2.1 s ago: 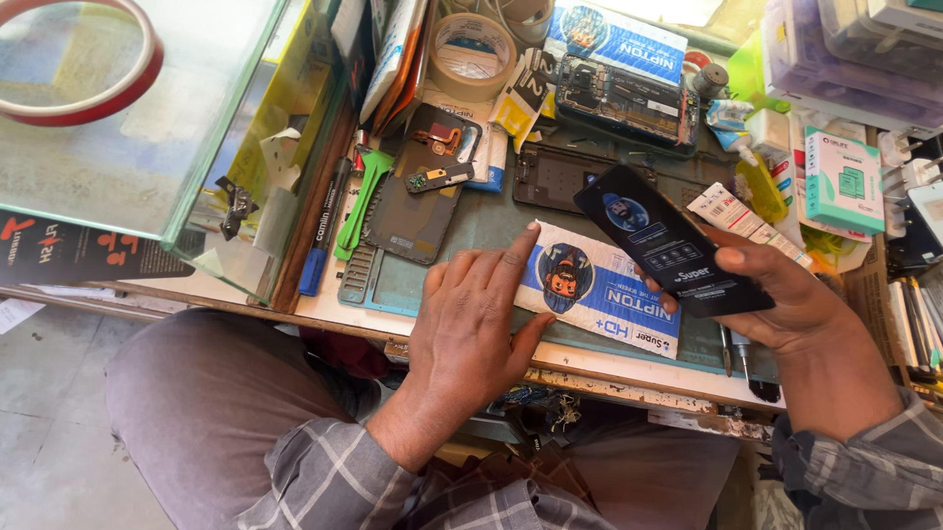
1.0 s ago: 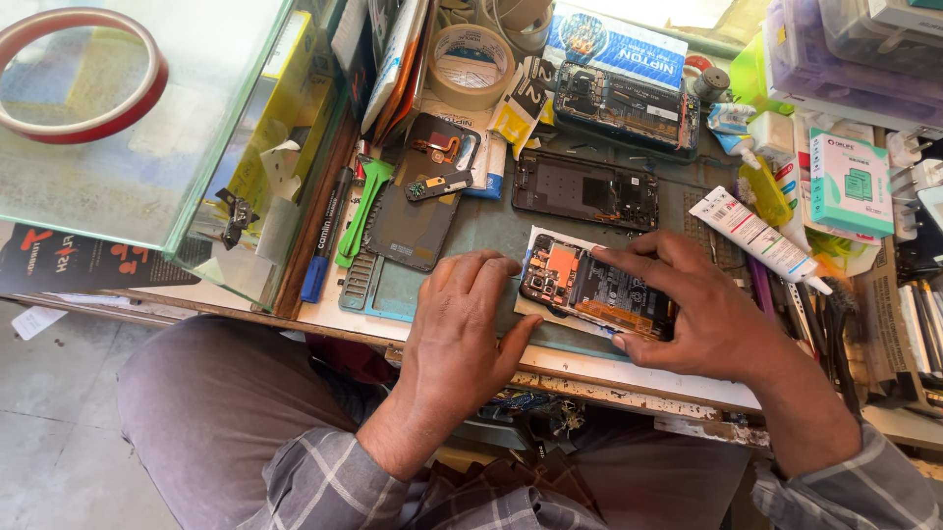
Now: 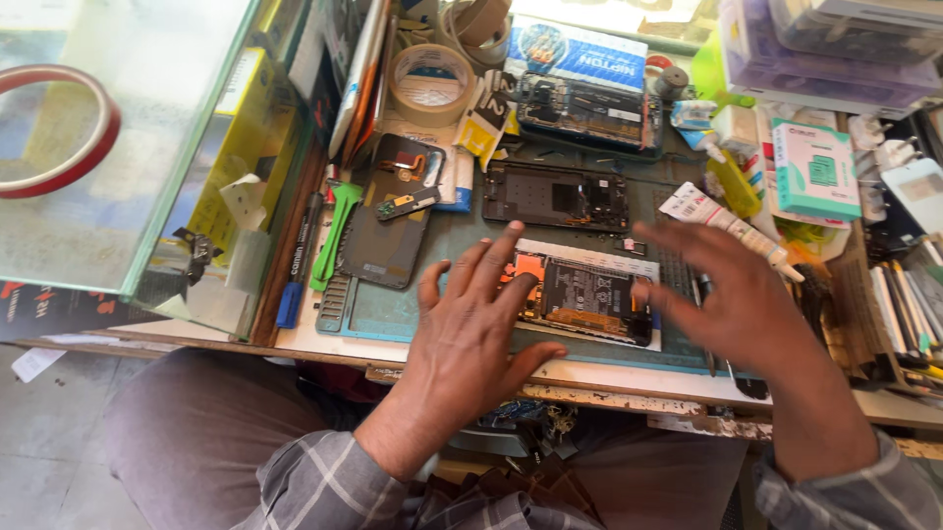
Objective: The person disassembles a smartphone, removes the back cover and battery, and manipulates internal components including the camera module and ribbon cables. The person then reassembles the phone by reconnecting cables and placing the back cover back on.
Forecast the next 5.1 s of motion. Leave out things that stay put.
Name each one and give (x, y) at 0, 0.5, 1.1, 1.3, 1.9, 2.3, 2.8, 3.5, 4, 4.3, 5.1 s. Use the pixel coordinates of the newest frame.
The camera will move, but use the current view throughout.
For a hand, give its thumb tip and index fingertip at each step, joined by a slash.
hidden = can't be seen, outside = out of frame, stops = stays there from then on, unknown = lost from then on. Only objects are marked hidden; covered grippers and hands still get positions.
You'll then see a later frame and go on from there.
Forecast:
black phone mid-frame: (556, 196) (561, 195) (563, 193) (571, 191) (579, 189) (583, 190) (593, 185) (603, 192) (604, 215) (604, 231) (589, 186)
left hand: (563, 352)/(527, 280) (553, 342)/(520, 267) (554, 339)/(518, 266) (554, 339)/(518, 266) (555, 337)/(519, 266) (555, 338)/(519, 267) (552, 337)/(517, 267) (539, 325)/(512, 255) (526, 306)/(496, 236) (532, 286)/(484, 175) (538, 226)/(536, 134)
right hand: (635, 294)/(639, 224) (610, 248)/(611, 168) (612, 242)/(617, 155) (619, 237)/(627, 141) (632, 235)/(648, 138) (640, 234)/(655, 145) (653, 230)/(671, 150) (666, 249)/(690, 164) (672, 272)/(693, 185) (677, 287)/(697, 200) (647, 226)/(665, 156)

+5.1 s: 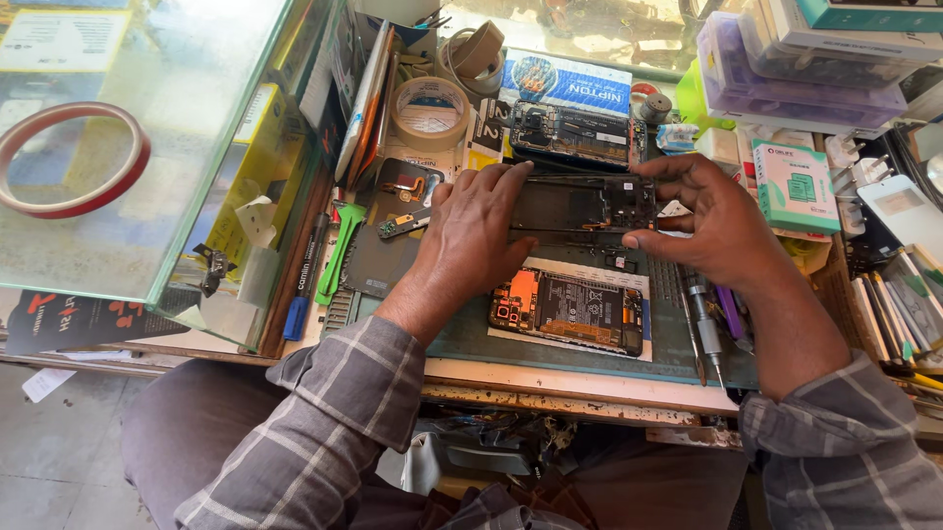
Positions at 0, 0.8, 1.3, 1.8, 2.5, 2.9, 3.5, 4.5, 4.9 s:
black phone mid-frame: (575, 205) (583, 203) (607, 164) (625, 193) (621, 244) (637, 258) (685, 242) (563, 297) (561, 300)
left hand: (529, 244)/(522, 158) (525, 240)/(504, 125) (522, 236)/(512, 162) (503, 167)/(512, 151) (576, 308)/(594, 192) (597, 328)/(591, 206) (625, 374)/(608, 200) (517, 348)/(515, 235) (526, 343)/(512, 241)
right hand: (633, 241)/(645, 175) (646, 237)/(663, 175) (677, 217)/(695, 155) (695, 248)/(717, 165) (688, 299)/(704, 201) (689, 320)/(735, 190) (665, 315)/(677, 177) (567, 351)/(554, 279) (575, 355)/(576, 314)

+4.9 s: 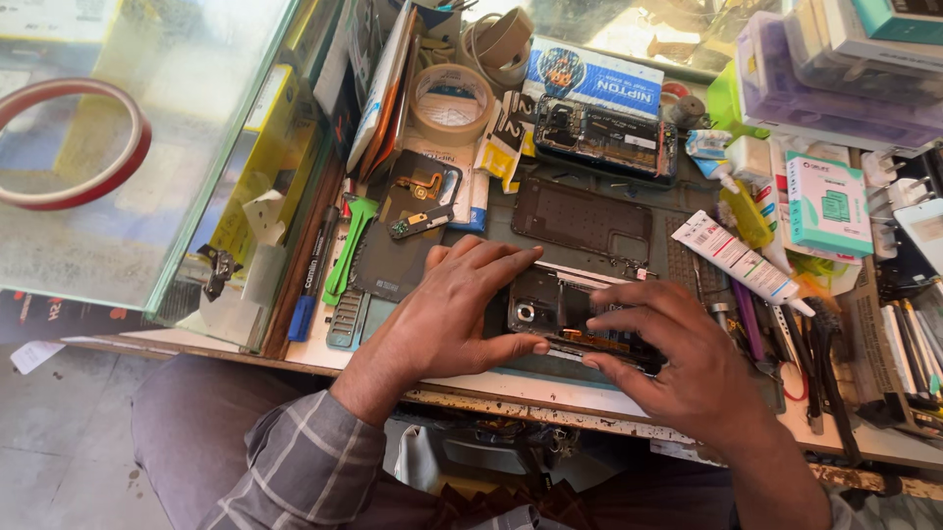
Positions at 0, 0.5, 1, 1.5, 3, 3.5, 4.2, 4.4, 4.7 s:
black phone mid-frame: (582, 312) (574, 311) (575, 313) (571, 317) (568, 322) (566, 324) (560, 325) stops
left hand: (541, 354)/(534, 246) (527, 354)/(540, 253) (529, 355)/(544, 257) (534, 352)/(548, 265) (537, 332)/(530, 286) (535, 325)/(529, 280) stops
right hand: (591, 369)/(596, 327) (576, 353)/(580, 327) (564, 318)/(585, 297) (555, 288)/(563, 290) (574, 361)/(570, 326) (564, 351)/(573, 315) (559, 343)/(568, 323) (563, 340)/(566, 316) (564, 336)/(568, 314)

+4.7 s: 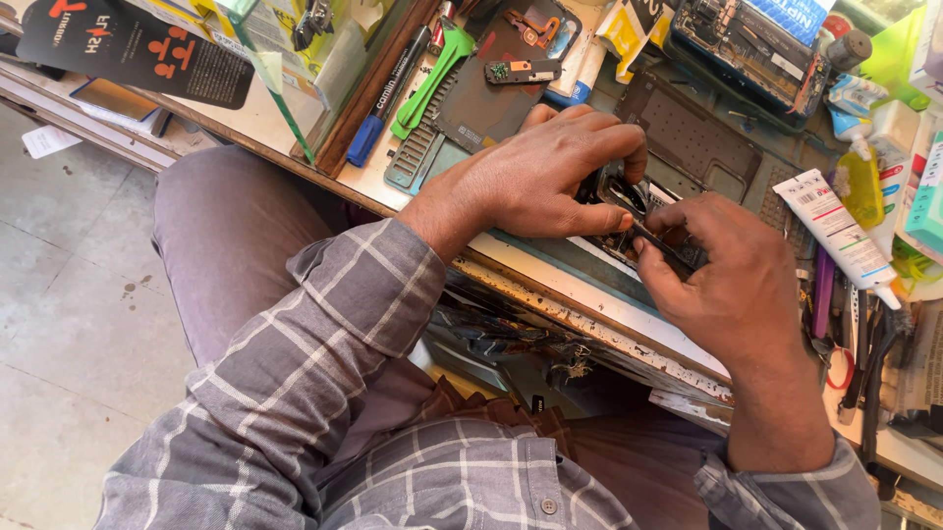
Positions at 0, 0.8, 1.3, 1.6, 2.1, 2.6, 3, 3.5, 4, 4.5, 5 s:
left hand: (618, 225)/(624, 178) (622, 225)/(626, 177) (619, 233)/(627, 181) (614, 237)/(630, 181) (605, 244)/(625, 185) (599, 242)/(624, 190) (598, 243)/(632, 189) (598, 244)/(629, 185) (597, 245)/(629, 184) (603, 243)/(631, 189) (606, 243)/(626, 185)
right hand: (642, 248)/(657, 225) (634, 248)/(653, 220) (639, 251)/(651, 228) (662, 243)/(662, 230) (642, 244)/(643, 235) (638, 238)/(640, 232) (639, 244)/(647, 236) (636, 244)/(652, 233) (639, 254)/(647, 238) (647, 257)/(642, 239) (657, 253)/(652, 234)

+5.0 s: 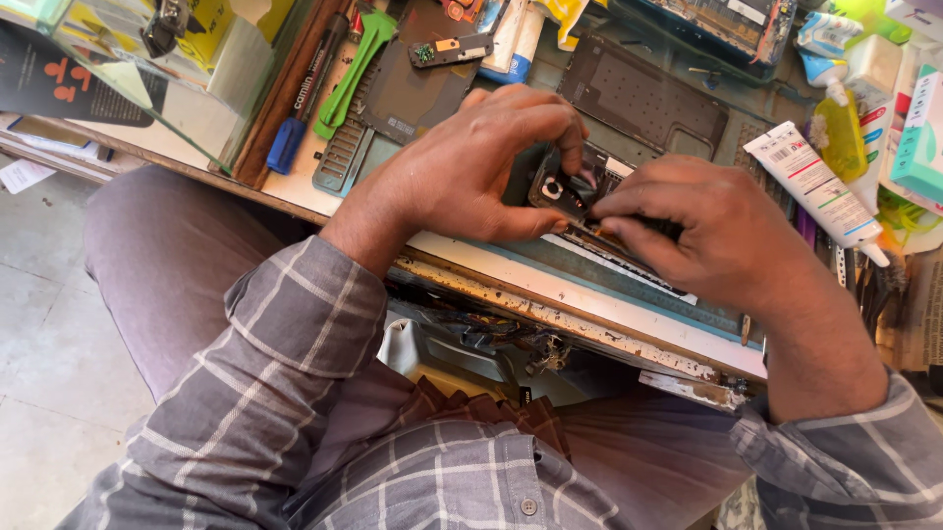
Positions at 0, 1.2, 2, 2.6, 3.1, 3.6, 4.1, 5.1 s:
left hand: (553, 227)/(567, 162) (560, 219)/(556, 160) (542, 230)/(544, 175) (539, 234)/(547, 176) (540, 236)/(546, 181) (538, 238)/(550, 180) (536, 234)/(546, 173) (530, 238)/(535, 176)
right hand: (612, 231)/(604, 212) (586, 240)/(598, 216) (591, 236)/(592, 220) (584, 227)/(595, 211) (585, 230)/(597, 214) (586, 232)/(598, 216) (591, 223)/(604, 213) (589, 236)/(599, 216)

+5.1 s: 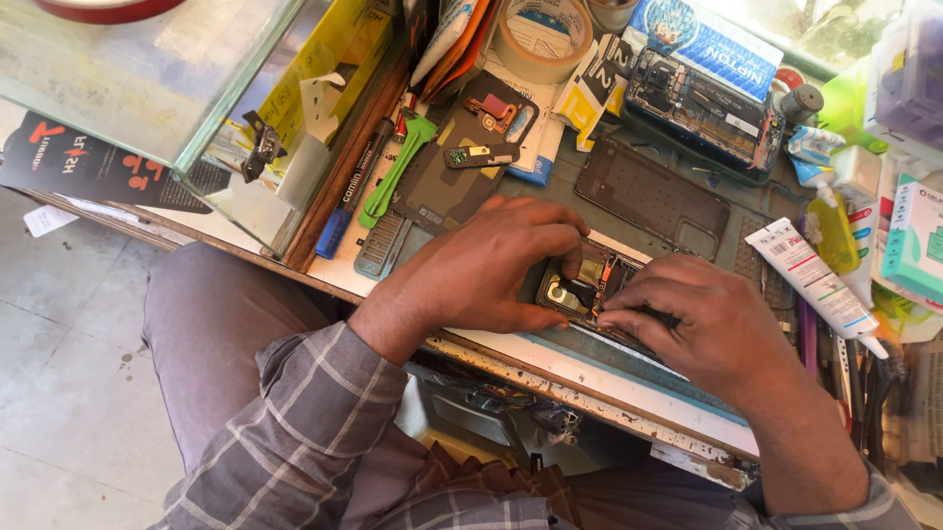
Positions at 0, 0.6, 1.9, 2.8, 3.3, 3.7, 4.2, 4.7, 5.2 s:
right hand: (609, 327)/(618, 309) (610, 327)/(609, 313) (651, 329)/(596, 306) (610, 330)/(608, 310) (619, 330)/(608, 311) (625, 332)/(606, 314) (633, 336)/(606, 313) (661, 335)/(601, 308) (655, 328)/(597, 310)

